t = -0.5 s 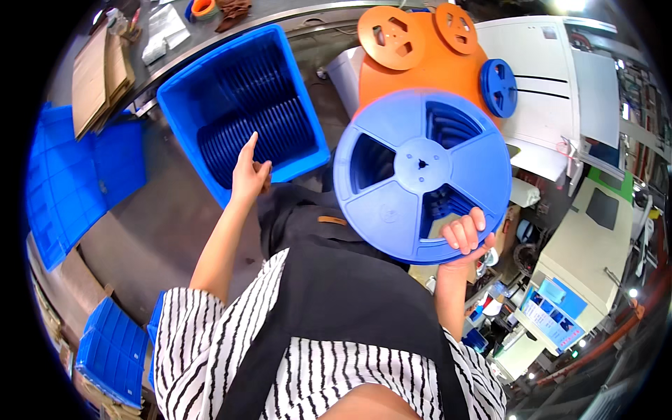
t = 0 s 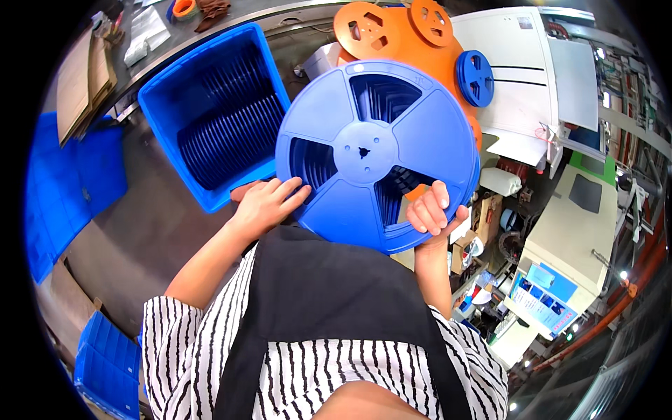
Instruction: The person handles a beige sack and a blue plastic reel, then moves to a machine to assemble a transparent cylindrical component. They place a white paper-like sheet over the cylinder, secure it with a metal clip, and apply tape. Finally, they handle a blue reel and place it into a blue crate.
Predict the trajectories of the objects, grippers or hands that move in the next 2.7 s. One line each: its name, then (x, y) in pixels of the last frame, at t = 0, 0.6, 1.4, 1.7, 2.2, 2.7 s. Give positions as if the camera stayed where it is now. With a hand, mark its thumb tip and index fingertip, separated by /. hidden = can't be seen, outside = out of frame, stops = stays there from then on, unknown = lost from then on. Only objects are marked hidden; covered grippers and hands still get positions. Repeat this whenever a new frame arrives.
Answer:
stack of blue plastic reels: (378, 160) (376, 166) (375, 162) (377, 162) (381, 166) (387, 147)
single blue plastic reel: (365, 152) (255, 124) (211, 127) (183, 130) (199, 108) hidden
brown cloth: (245, 192) (233, 201) (208, 200) (202, 169) (218, 147) hidden
left hand: (286, 207)/(305, 188) (222, 176)/(232, 166) (189, 183)/(194, 172) (185, 152)/(189, 147) (206, 130)/(205, 128) (244, 158)/(247, 135)
right hand: (467, 210)/(446, 204) (425, 170)/(405, 156) (429, 176)/(411, 162) (431, 180)/(414, 166) (432, 186)/(417, 172) (479, 212)/(459, 211)

